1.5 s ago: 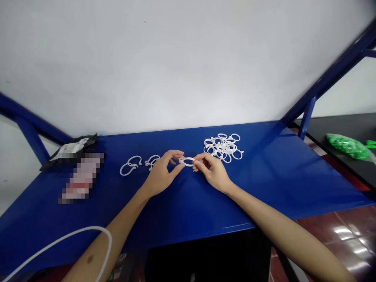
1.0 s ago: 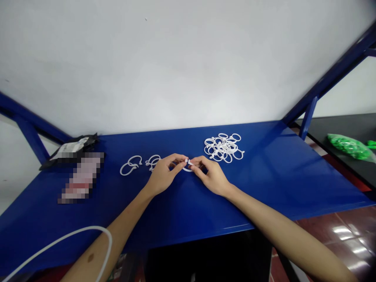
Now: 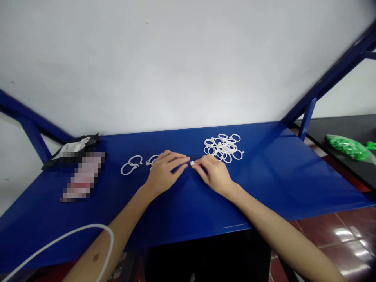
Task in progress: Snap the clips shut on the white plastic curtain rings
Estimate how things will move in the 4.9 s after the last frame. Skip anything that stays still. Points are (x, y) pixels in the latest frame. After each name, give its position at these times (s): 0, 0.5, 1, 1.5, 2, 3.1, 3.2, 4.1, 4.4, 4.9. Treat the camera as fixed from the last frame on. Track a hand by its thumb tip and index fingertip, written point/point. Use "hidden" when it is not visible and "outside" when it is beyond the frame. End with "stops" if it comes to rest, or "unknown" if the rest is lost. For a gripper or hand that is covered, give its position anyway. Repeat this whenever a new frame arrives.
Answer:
white plastic curtain ring: (193, 164) (211, 156) (227, 150) (241, 144) stops
white plastic curtain ring: (159, 162) (163, 160) (166, 158) (187, 167) (190, 166) (191, 166) (205, 151) hidden hidden hidden
white plastic curtain ring: (153, 160) (153, 160) (153, 160) (153, 160) (153, 160) (153, 160) (156, 160) (181, 165) (187, 166) (187, 166)
left hand: (185, 164)/(189, 161) (163, 160)/(166, 158) (169, 156)/(171, 153) (183, 162)/(183, 159) (192, 173)/(191, 173) (187, 168)/(189, 165) (181, 163)/(179, 154) (183, 166)/(187, 160) (186, 166)/(187, 158) (186, 165)/(187, 161)
right hand: (194, 165)/(195, 167) (233, 143)/(235, 144) (225, 143)/(222, 140) (192, 165)/(191, 162) (196, 160)/(195, 161) (194, 169)/(194, 172) (207, 155)/(206, 157) (199, 162)/(195, 156) (191, 168)/(191, 169) (192, 167)/(192, 164)

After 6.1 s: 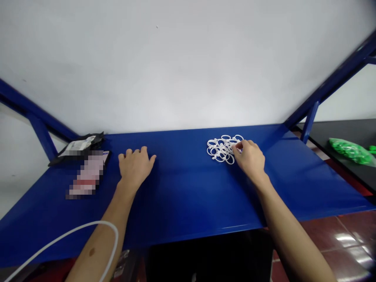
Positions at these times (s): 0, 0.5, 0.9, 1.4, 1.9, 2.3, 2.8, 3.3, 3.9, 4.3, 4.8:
white plastic curtain ring: (155, 164) (171, 162) (190, 169) (194, 165) (195, 170) (222, 146) hidden hidden hidden hidden hidden
white plastic curtain ring: (160, 158) (173, 158) (163, 156) (163, 156) (163, 156) (163, 156) (188, 167) (192, 166) (196, 170) (232, 144) hidden
left hand: (154, 155)/(145, 150) (174, 161)/(178, 155) (191, 168)/(193, 158) (189, 165)/(190, 164) (193, 172)/(195, 174) (171, 159)/(164, 156) (190, 168)/(190, 171) (191, 166)/(191, 165) (194, 171)/(198, 174) (178, 159)/(177, 151) (179, 162)/(177, 154)
right hand: (234, 146)/(236, 148) (218, 151)/(218, 150) (193, 174)/(192, 173) (196, 166)/(195, 163) (196, 173)/(197, 177) (219, 148)/(218, 147) (202, 165)/(198, 160) (195, 168)/(194, 168) (197, 174)/(196, 177) (228, 146)/(229, 145) (197, 175)/(196, 170)

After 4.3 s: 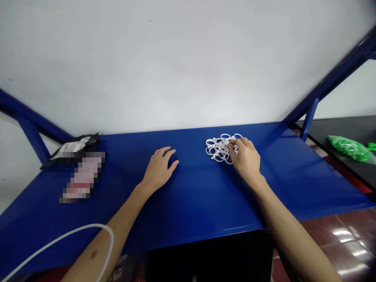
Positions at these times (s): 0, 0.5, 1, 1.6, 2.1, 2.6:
right hand: (228, 145)/(229, 144) (196, 176)/(195, 171) (196, 178)/(194, 172) (196, 179)/(194, 172) (196, 179)/(194, 172) (222, 156)/(227, 153)

